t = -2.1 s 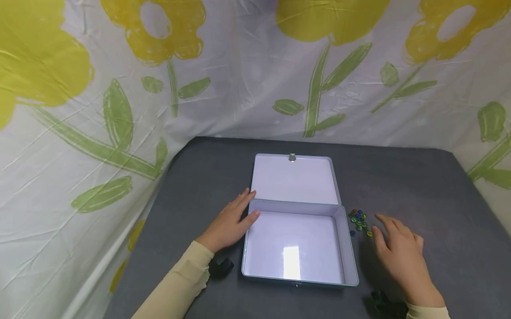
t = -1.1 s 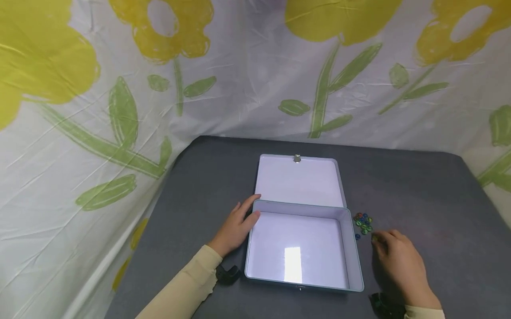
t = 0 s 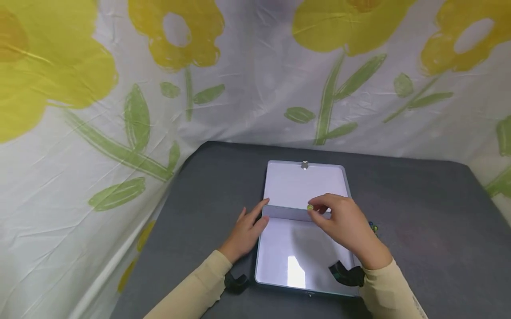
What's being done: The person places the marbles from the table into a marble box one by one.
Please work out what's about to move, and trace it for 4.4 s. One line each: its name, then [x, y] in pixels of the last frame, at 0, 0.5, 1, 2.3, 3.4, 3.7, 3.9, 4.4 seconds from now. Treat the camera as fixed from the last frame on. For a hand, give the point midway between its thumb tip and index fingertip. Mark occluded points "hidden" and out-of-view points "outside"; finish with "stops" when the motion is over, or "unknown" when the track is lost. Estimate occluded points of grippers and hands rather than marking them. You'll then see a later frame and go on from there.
yellow-green glass marble: [310, 207] [276, 219] [274, 232] stops
right hand: [304, 210] [272, 220] [271, 233] [274, 225] [332, 208] [346, 213] [358, 215] [367, 230]

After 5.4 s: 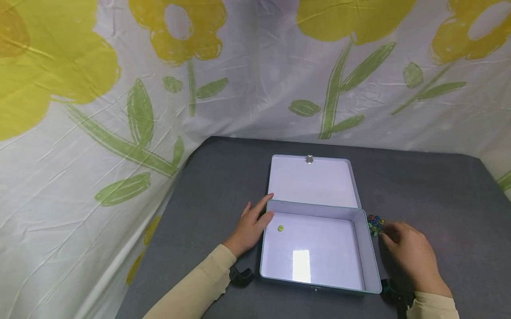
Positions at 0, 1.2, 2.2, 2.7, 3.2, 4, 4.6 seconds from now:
green glass marble: [381, 232] [380, 221] [345, 194] [312, 189] [289, 208] [285, 225] [287, 229]
right hand: [377, 232] [376, 220] [339, 196] [308, 192] [284, 211] [280, 226] [283, 230]

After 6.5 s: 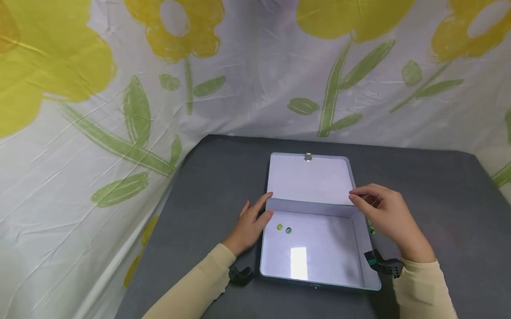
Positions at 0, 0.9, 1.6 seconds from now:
right hand: [345, 196] [366, 230] [366, 234]

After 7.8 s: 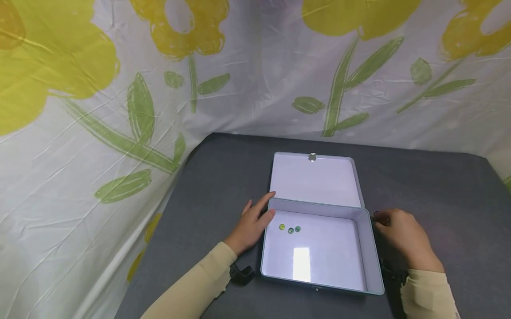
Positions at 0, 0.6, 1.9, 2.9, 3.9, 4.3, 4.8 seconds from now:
blue glass marble: hidden [377, 214] [315, 194] [299, 213] [303, 223] stops
right hand: [370, 220] [369, 213] [309, 197] [292, 219] [299, 227] [298, 227] [300, 219]

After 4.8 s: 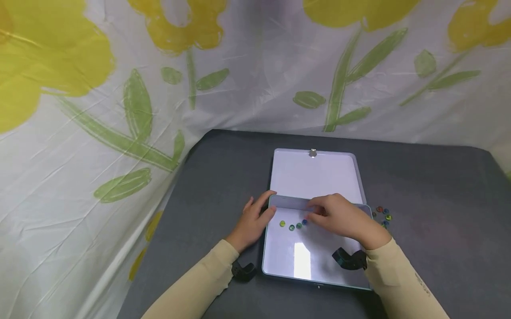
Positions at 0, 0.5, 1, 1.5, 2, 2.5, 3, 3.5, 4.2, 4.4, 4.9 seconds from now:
green glass marble: [383, 228] [383, 228] [383, 228] [383, 228] [383, 228] [381, 227] [382, 229] [387, 222] [378, 209] [373, 205] [341, 197]
right hand: [301, 216] [325, 199] [360, 201] [374, 222] [377, 226] [375, 228] [377, 229] [382, 224] [373, 210] [367, 207] [337, 201]

